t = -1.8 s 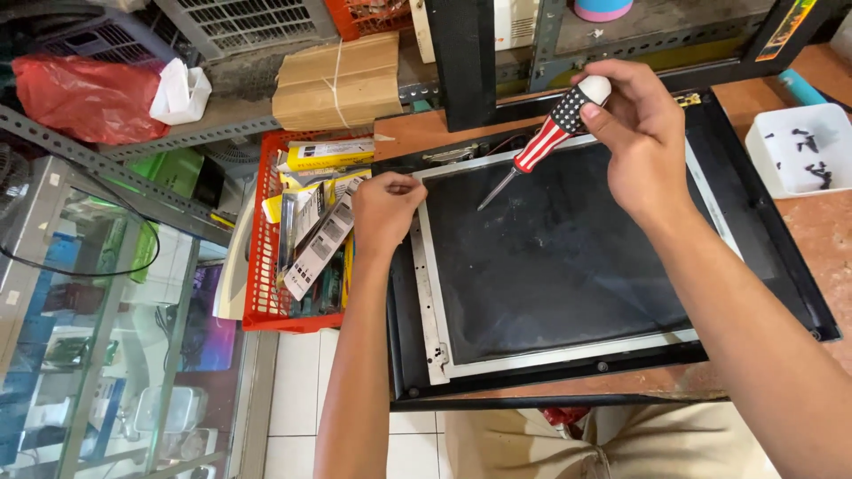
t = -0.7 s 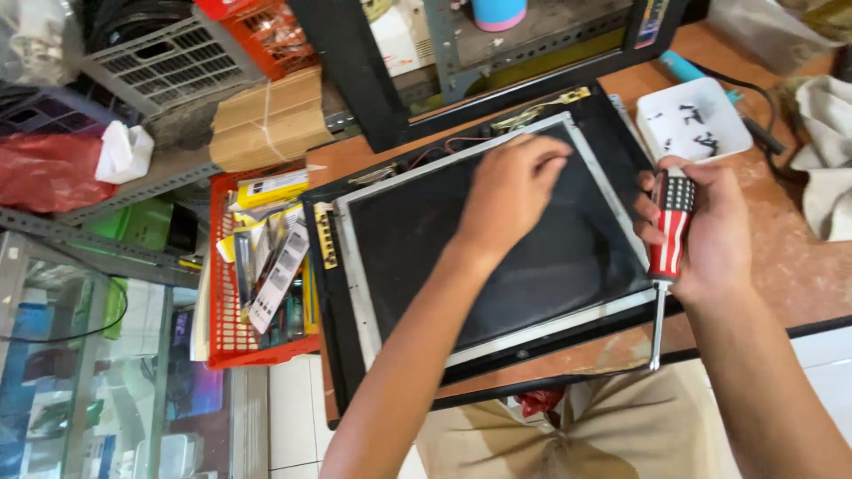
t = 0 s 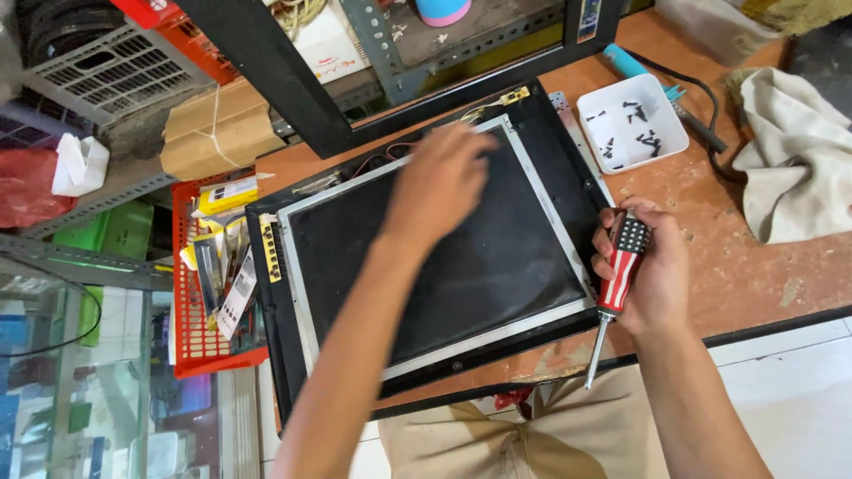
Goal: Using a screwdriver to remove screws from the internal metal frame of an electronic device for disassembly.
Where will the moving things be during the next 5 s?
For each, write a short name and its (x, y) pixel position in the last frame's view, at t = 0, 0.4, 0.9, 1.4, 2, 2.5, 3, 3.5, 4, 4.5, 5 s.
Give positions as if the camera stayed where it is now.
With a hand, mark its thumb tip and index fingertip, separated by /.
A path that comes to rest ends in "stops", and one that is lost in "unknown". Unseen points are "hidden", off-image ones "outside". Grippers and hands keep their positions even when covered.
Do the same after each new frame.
American flag pattern screwdriver: (616, 286) (634, 314) (639, 330) (658, 313) (238, 393) (214, 416) (221, 406) (208, 414) (211, 413) (202, 403) (174, 424)
left hand: (478, 167)/(488, 146) (291, 323)/(285, 306) (297, 351)/(299, 326) (271, 376)/(288, 350) (294, 395)/(292, 378) (295, 396)/(297, 385) (297, 396)/(299, 383) (295, 397)/(298, 383) (295, 397)/(299, 383) (298, 396)/(301, 382) (285, 402)/(284, 381)
right hand: (638, 212)/(624, 206) (582, 251)/(598, 244) (570, 269)/(594, 262) (611, 237)/(621, 227) (225, 351)/(251, 355) (201, 390)/(230, 386) (208, 377)/(236, 376) (193, 397)/(228, 386) (197, 392)/(224, 387) (182, 406)/(206, 403) (169, 436)/(156, 411)

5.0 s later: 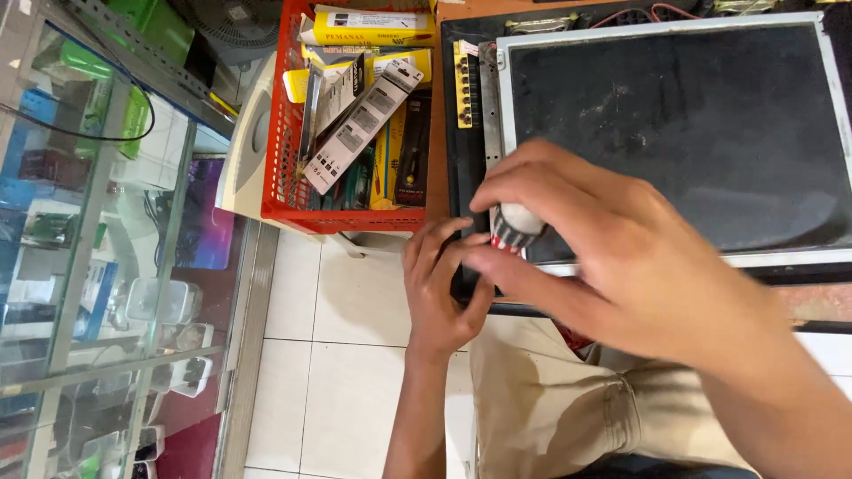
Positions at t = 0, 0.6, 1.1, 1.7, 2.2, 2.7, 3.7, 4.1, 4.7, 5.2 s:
American flag pattern screwdriver: (511, 232) (498, 216) (521, 221) (509, 231) (434, 220) (382, 224) (379, 228) (390, 227) (445, 227) (481, 228)
left hand: (483, 269)/(483, 246) (517, 243)/(488, 195) (532, 254)/(522, 224) (523, 250)/(488, 234) (481, 225)/(460, 215) (427, 213)/(410, 211) (426, 220)/(409, 216) (434, 220)/(418, 216) (498, 232)/(475, 224) (502, 236)/(478, 199)
right hand: (496, 246)/(480, 208) (498, 238)/(501, 188) (528, 244)/(493, 181) (493, 268)/(495, 182) (505, 268)/(499, 229) (502, 269)/(505, 267) (496, 264)/(504, 261) (503, 261)/(502, 269) (511, 249)/(490, 202) (498, 268)/(493, 184)

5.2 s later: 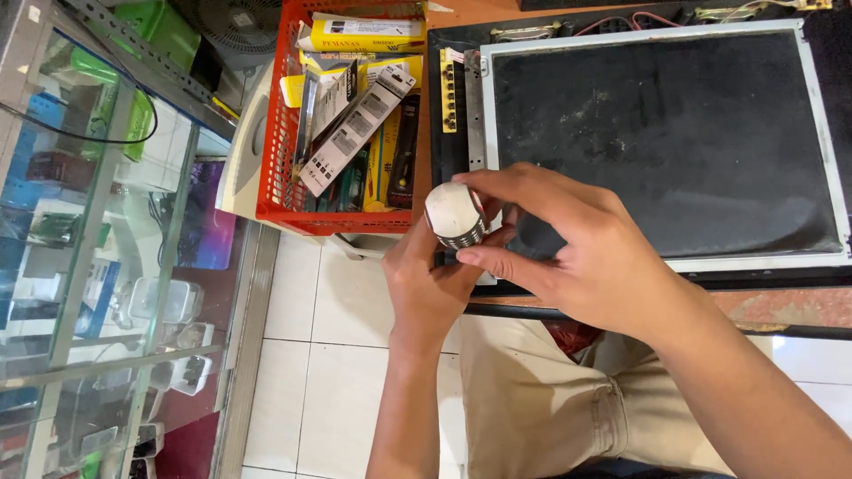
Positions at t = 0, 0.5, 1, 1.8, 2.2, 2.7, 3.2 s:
American flag pattern screwdriver: (458, 226) (469, 225) (476, 221) (494, 221) (491, 231) (498, 232) (496, 221)
left hand: (482, 235)/(459, 199) (490, 235)/(463, 198) (488, 247)/(468, 232) (489, 255)/(476, 248) (479, 253)/(474, 241) (480, 254)/(480, 240) (493, 247)/(473, 233)
right hand: (470, 264)/(464, 183) (479, 261)/(476, 183) (489, 256)/(484, 182) (483, 256)/(457, 158) (475, 267)/(442, 185) (481, 269)/(451, 186) (480, 245)/(473, 187)

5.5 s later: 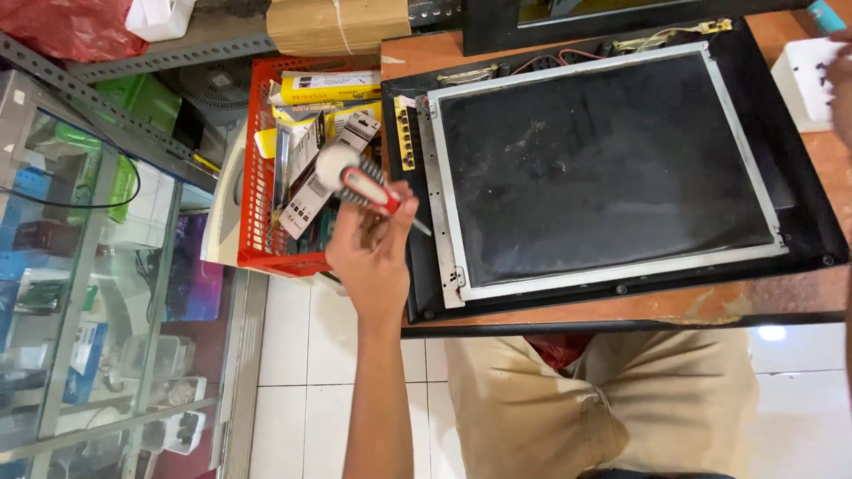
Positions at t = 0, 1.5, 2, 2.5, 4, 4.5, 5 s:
American flag pattern screwdriver: (370, 190) (401, 28) (396, 36) (405, 48) (376, 39) (383, 63) (359, 60)
left hand: (409, 201)/(392, 190) (406, 117)/(413, 97) (402, 93)/(405, 71) (423, 84)/(410, 60) (409, 96)/(397, 108) (405, 92)/(405, 84) (400, 78)/(390, 74)
right hand: (807, 41)/(799, 32) (391, 21)/outside (405, 31)/(376, 12) (399, 16)/outside (350, 44)/outside (406, 46)/outside (419, 112)/(425, 108)

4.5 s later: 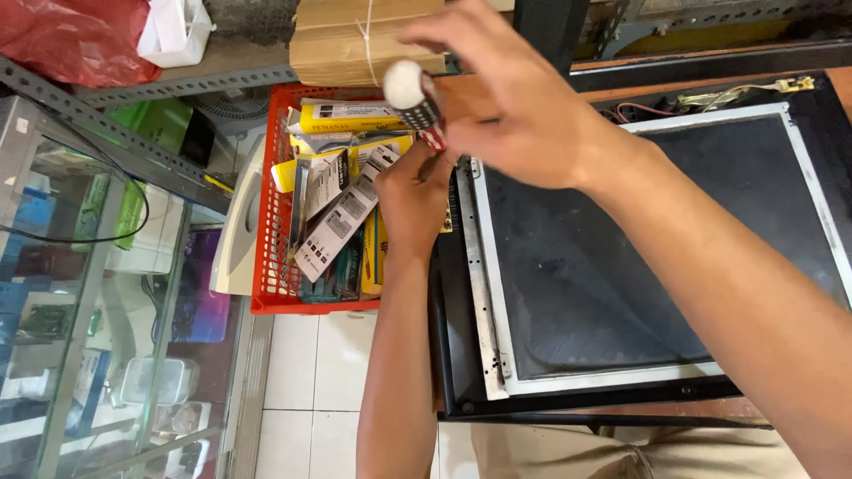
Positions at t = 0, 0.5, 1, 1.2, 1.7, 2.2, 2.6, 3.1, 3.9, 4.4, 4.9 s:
American flag pattern screwdriver: (426, 120) (401, 117) (397, 115) (396, 115) (394, 113) (392, 113) (391, 119) (398, 115) (824, 254) (841, 257) (842, 265)
long metal bracket strip: (478, 279) (478, 279) (478, 279) (478, 279) (478, 279) (478, 279) (478, 279) (478, 279) (478, 279) (471, 295) (428, 254)
left hand: (449, 151)/(450, 143) (445, 137)/(434, 133) (437, 141)/(430, 139) (436, 140)/(429, 137) (434, 141)/(428, 137) (433, 141)/(427, 139) (439, 148)/(428, 147) (456, 151)/(444, 149) (725, 317)/(705, 301) (460, 271)/(462, 252) (412, 264)/(416, 255)
right hand: (469, 126)/(405, 51) (460, 167)/(466, 162) (458, 161)/(467, 161) (462, 160)/(466, 159) (456, 166)/(460, 157) (458, 166)/(464, 161) (498, 136)/(488, 127) outside (794, 254)/(765, 240) (797, 266)/(827, 293) (782, 273)/(825, 303)

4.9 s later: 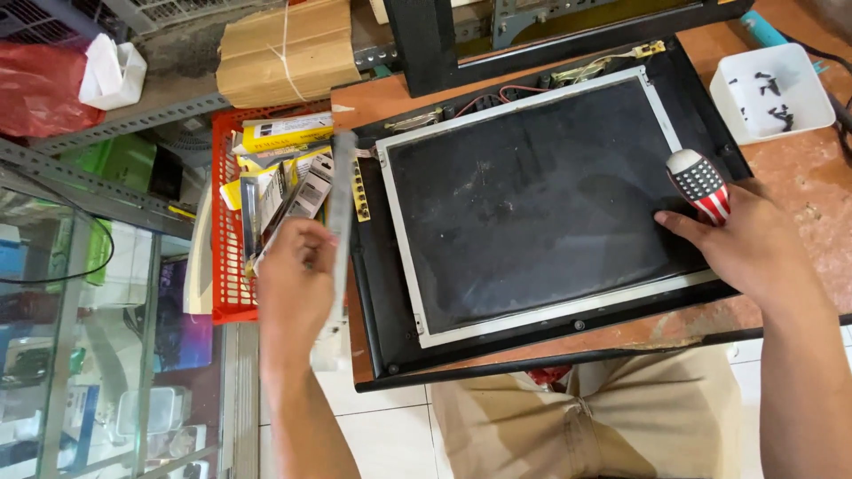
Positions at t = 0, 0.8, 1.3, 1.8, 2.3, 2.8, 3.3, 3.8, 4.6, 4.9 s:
American flag pattern screwdriver: (708, 197) (767, 275) outside outside (801, 242) (794, 233) (775, 210) (767, 229) (733, 248) (812, 232)
long metal bracket strip: (341, 237) (662, 200) outside (784, 196) (736, 175) (737, 174) (727, 150) (737, 138) stops
left hand: (330, 248)/(331, 240) (676, 236)/(654, 224) (707, 324)/(716, 260) (742, 285)/(783, 272) (761, 297)/(785, 296) (760, 304)/(783, 304) (753, 309)/(775, 308) (699, 319)/(710, 263) (427, 282)/(402, 258) (366, 276)/(398, 248)
right hand: (663, 212)/(703, 233) (686, 282)/(691, 292) outside (830, 254)/(838, 255) (770, 240)/(787, 254) (769, 236)/(770, 231) (779, 226)/(787, 230) (736, 234)/(763, 225) (682, 268)/(712, 264) (738, 251)/(782, 268)

